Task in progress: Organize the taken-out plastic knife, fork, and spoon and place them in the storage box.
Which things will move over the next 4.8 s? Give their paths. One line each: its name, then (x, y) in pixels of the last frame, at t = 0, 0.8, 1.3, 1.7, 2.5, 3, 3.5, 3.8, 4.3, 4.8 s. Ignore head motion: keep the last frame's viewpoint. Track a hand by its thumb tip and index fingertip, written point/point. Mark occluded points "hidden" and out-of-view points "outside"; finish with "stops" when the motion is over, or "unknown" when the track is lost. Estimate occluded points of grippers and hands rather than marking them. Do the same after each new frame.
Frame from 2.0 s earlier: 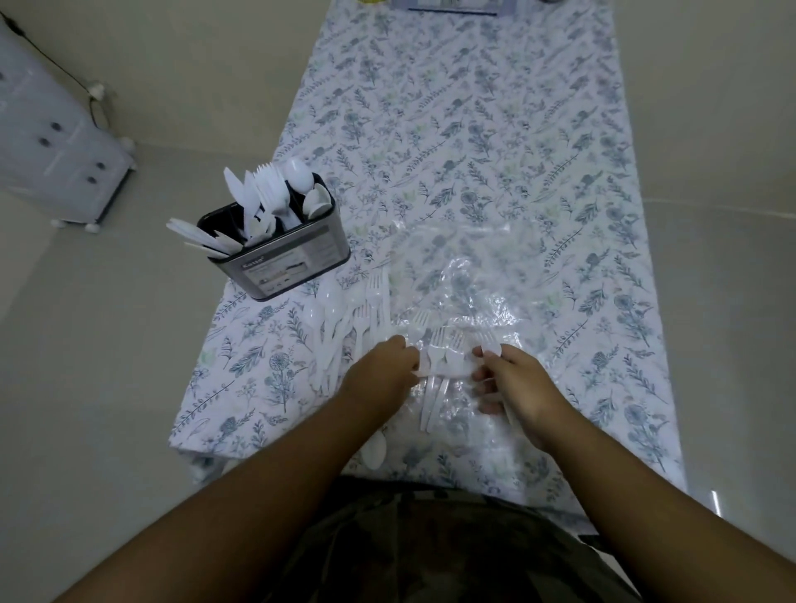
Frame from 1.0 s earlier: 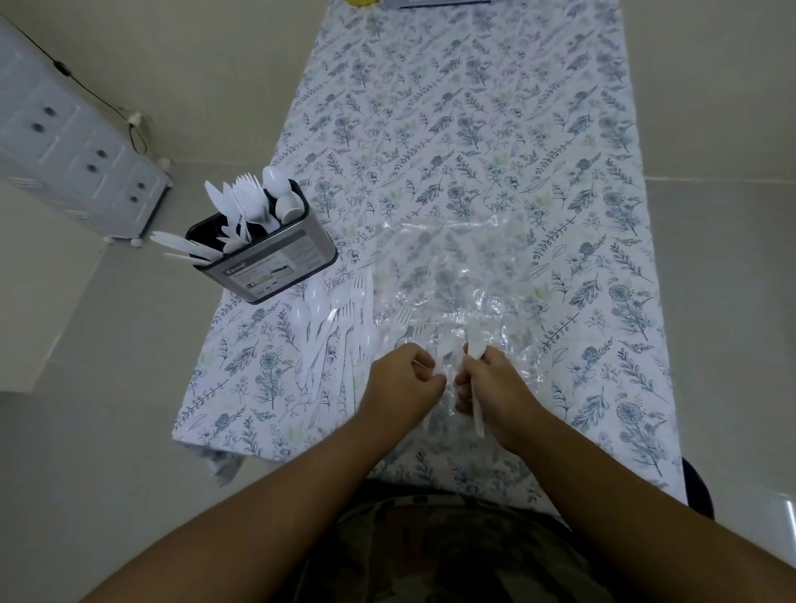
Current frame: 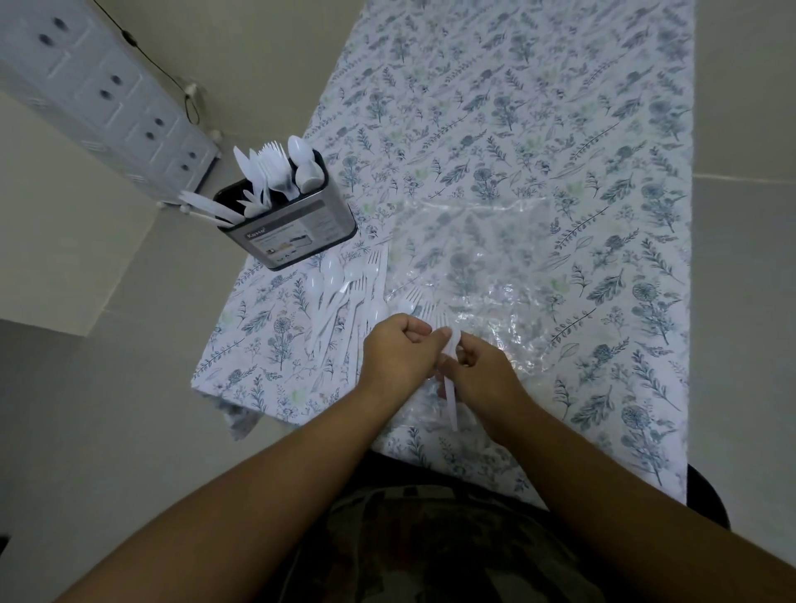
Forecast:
bunch of white plastic forks: (449, 367) (422, 341) (448, 352) (439, 354) (428, 352) (396, 347) (388, 348) (383, 336) (378, 335) (389, 338)
left hand: (447, 327)/(431, 332) (405, 308)/(408, 298) (414, 341)/(405, 334) (426, 351)/(422, 331) (402, 339)/(398, 338) (383, 341)/(392, 332) (353, 318)/(340, 325) (352, 320)/(348, 324) (366, 324)/(375, 314) (364, 289)/(361, 291)
right hand: (437, 353)/(428, 343) (433, 331)/(416, 324) (436, 343)/(439, 331) (432, 340)/(427, 334) (419, 338)/(418, 346) (389, 341)/(393, 357) (376, 343)/(380, 354) (373, 325)/(381, 339) (370, 328)/(379, 338) (377, 333)/(383, 341)

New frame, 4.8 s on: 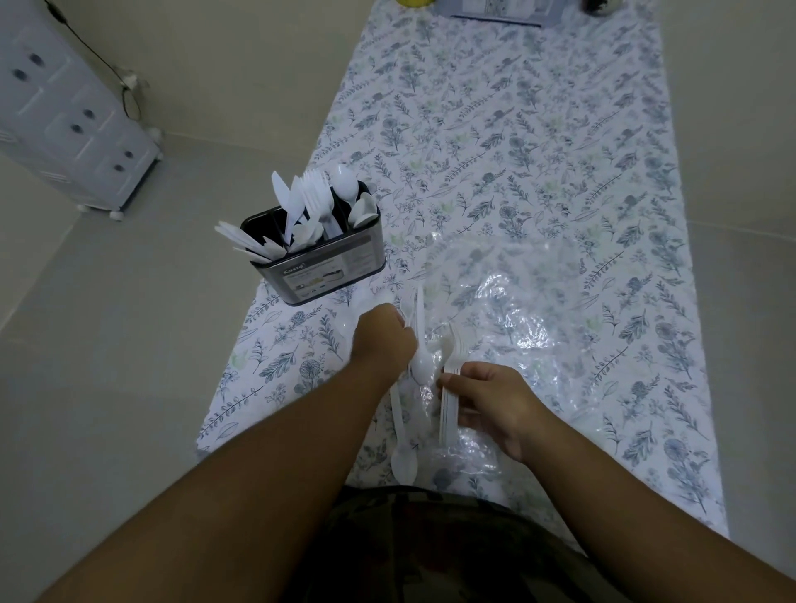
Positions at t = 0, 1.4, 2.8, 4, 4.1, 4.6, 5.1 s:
bunch of white plastic forks: (451, 385) (440, 383) (421, 374) (319, 173) (319, 166) (327, 204) (334, 214)
left hand: (405, 329)/(401, 330) (377, 354)/(362, 355) (431, 362)/(410, 343) (320, 175)/(311, 149) (319, 168)/(311, 138) (334, 214)/(308, 199) (335, 273)/(338, 272)
right hand: (440, 380)/(442, 387) (425, 383)/(428, 386) (427, 365)/(420, 382) (322, 176)/(312, 170) (322, 168)/(311, 161) (339, 204)/(341, 194) (366, 258)/(363, 252)

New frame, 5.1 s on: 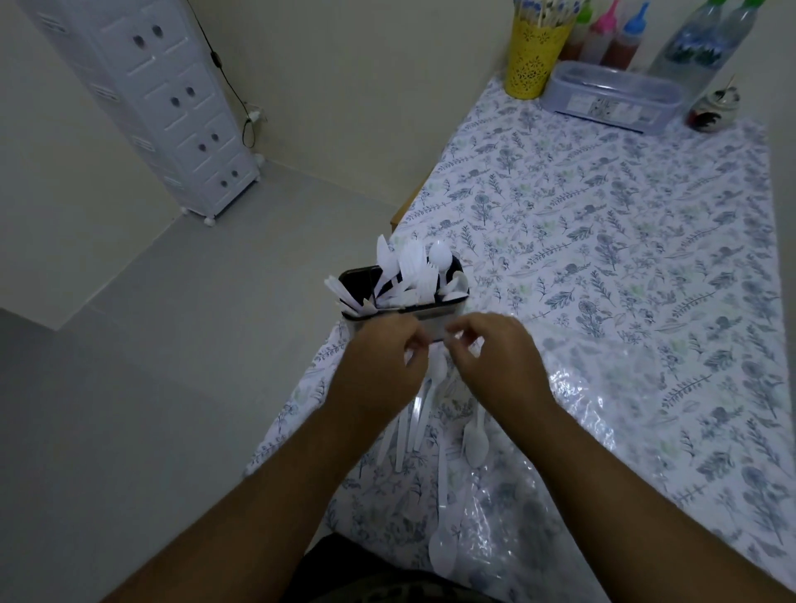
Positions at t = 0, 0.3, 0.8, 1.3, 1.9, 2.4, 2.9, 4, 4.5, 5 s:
bunch of white plastic spoons: (412, 416) (412, 416) (415, 411) (463, 442) (483, 450) (469, 454) (483, 462) (501, 502) (517, 488) (516, 490)
left hand: (421, 345)/(425, 345) (405, 422)/(388, 417) (402, 427)/(396, 421) (467, 442)/(459, 434) (435, 400)/(429, 406) (463, 441)/(470, 436) (419, 426)/(422, 420) (425, 498)/(435, 482) (440, 452)/(445, 429) (485, 461)/(496, 456)
right hand: (451, 335)/(449, 328) (458, 430)/(452, 423) (449, 424)/(444, 416) (460, 415)/(468, 393) (480, 424)/(486, 407) (466, 424)/(475, 402) (477, 444)/(476, 422) (492, 470)/(494, 448) (511, 451)/(518, 433) (504, 461)/(504, 442)

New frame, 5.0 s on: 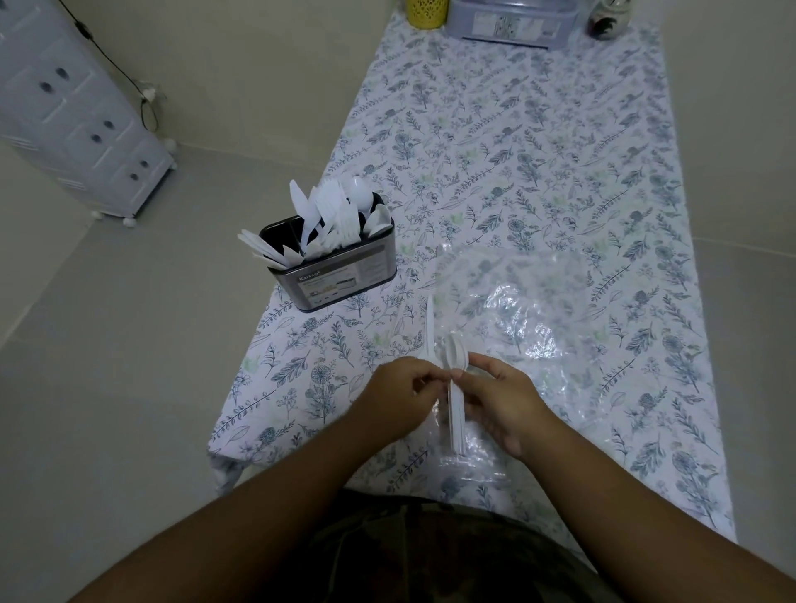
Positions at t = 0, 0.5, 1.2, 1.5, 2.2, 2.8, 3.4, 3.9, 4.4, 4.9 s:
bunch of white plastic spoons: (456, 389) (474, 384) (425, 352) (424, 357) (414, 349) (408, 309) (359, 108) (360, 180) (374, 213) (374, 213)
single white plastic fork: hidden hidden (422, 348) (422, 348) (422, 348) (422, 348) (422, 348) (422, 348) (422, 348) (401, 360)
left hand: (436, 380)/(446, 373) (428, 355)/(419, 344) (397, 325)/(409, 346) (387, 315)/(414, 335) (385, 313)/(405, 327) (400, 292)/(397, 273) (343, 88)/(346, 53) (347, 161)/(348, 127) (392, 246)/(398, 246) (386, 362)/(397, 345)
right hand: (454, 376)/(453, 361) (473, 367)/(476, 345) (427, 352)/(411, 318) (422, 358)/(407, 321) (407, 345)/(404, 307) (415, 303)/(409, 271) (360, 109)/(364, 63) (362, 179)/(363, 154) (409, 253)/(399, 249) (420, 367)/(396, 355)

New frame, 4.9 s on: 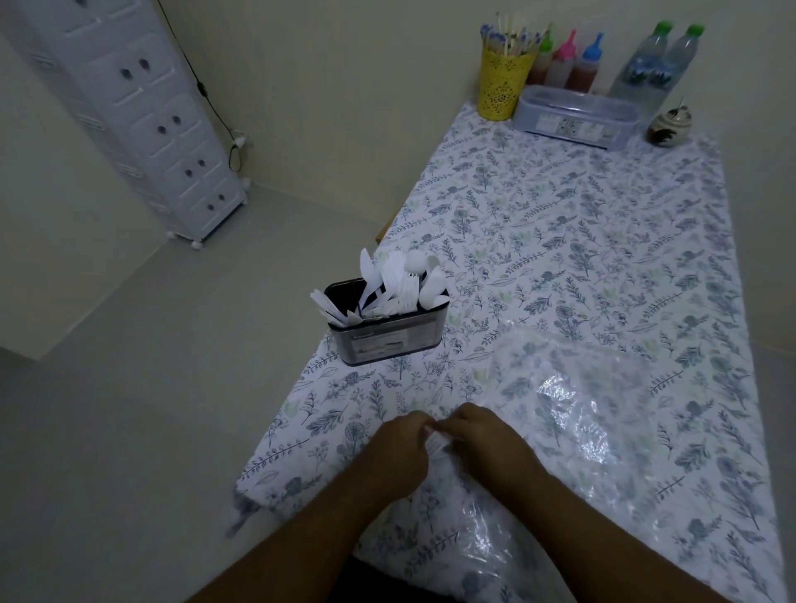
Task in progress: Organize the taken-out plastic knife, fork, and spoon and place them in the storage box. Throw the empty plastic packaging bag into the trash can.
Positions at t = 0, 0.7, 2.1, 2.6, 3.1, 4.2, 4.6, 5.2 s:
single white plastic fork: (434, 430) (408, 240) hidden hidden hidden hidden hidden hidden
clear plastic packaging bag: (553, 454) (553, 454) (553, 454) (555, 501) (537, 532) outside outside outside
left hand: (423, 432)/(435, 416) (398, 214)/(404, 218) (505, 437)/(506, 409) (519, 432)/(498, 400) (481, 391)/(473, 435) outside outside outside
right hand: (455, 443)/(432, 425) (413, 220)/(410, 215) (526, 442)/(531, 423) (638, 503)/(657, 490) (673, 481)/(622, 490) outside outside outside

